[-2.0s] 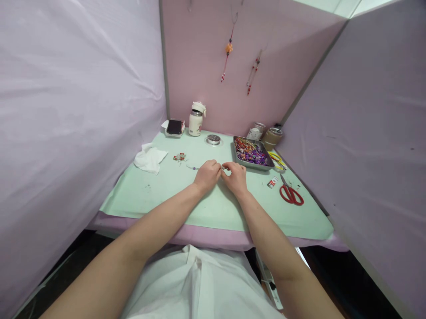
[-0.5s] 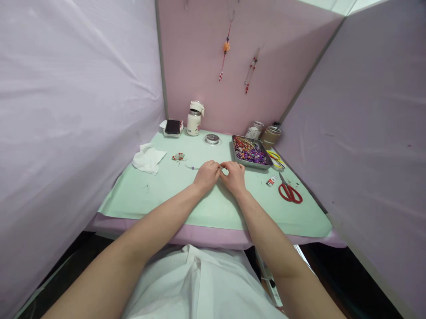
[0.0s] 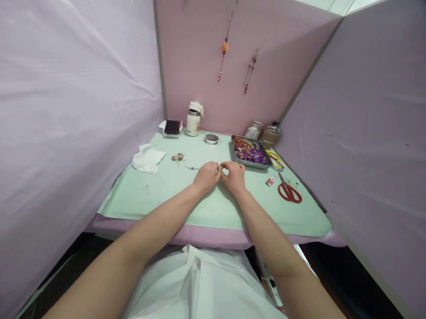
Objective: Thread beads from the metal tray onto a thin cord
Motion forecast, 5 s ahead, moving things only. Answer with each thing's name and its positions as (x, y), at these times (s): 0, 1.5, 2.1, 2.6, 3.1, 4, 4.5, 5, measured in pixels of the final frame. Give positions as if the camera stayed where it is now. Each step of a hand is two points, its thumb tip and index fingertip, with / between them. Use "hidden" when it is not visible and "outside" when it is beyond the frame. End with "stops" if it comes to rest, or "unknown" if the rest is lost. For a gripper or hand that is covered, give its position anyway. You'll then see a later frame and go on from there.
left hand: (219, 169)/(219, 171) (219, 165)/(218, 167) (221, 164)/(220, 168) (220, 165)/(218, 168) (218, 165)/(217, 167) (220, 165)/(220, 169) (218, 161)/(217, 166) (215, 159)/(214, 166)
right hand: (222, 169)/(220, 167) (221, 170)/(219, 167) (219, 168)/(220, 162) (221, 167)/(220, 164) (221, 167)/(221, 164) (219, 169)/(218, 165) (226, 164)/(225, 166) (251, 157)/(248, 159)

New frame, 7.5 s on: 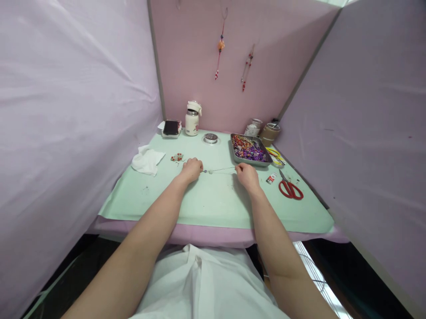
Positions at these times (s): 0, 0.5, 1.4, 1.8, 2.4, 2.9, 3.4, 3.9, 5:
metal tray of colorful beads: (250, 150) (250, 150) (250, 150) (250, 150) (249, 147) (237, 150) (232, 159) stops
thin cord with threaded beads: (213, 171) (209, 167) (216, 169) (218, 167) (211, 162) (207, 162) (207, 160) (215, 162) (216, 172)
left hand: (199, 169)/(202, 171) (190, 166)/(194, 165) (218, 166)/(218, 168) (216, 165)/(215, 168) (210, 160)/(210, 163) (208, 156)/(208, 159) (208, 156)/(208, 158) (216, 162)/(215, 164) (221, 172)/(217, 175)
right hand: (237, 167)/(235, 170) (238, 166)/(235, 170) (222, 168)/(220, 173) (231, 163)/(227, 164) (244, 159)/(245, 154) (227, 162)/(221, 162) (223, 175)/(213, 171) (259, 164)/(252, 161) (230, 197)/(225, 194)

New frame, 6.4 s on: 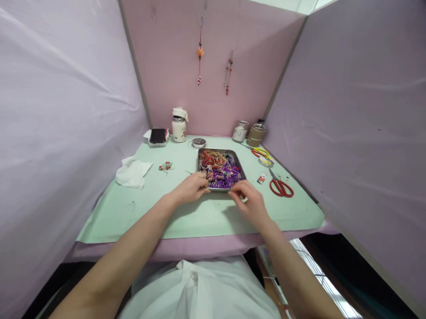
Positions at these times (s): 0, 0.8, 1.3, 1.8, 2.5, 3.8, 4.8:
thin cord with threaded beads: (208, 187) (200, 163) (202, 166) (203, 167) (202, 166) (202, 168) (204, 169)
left hand: (211, 189)/(205, 193) (194, 165)/(202, 162) (197, 170)/(204, 167) (198, 170)/(204, 169) (198, 169)/(203, 168) (202, 169)/(203, 171) (202, 171)/(207, 172)
right hand: (233, 191)/(231, 192) (226, 180)/(224, 179) (220, 173)/(215, 170) (225, 169)/(221, 169) (221, 178)/(219, 178) (207, 166)/(206, 169) (206, 168)/(204, 170)

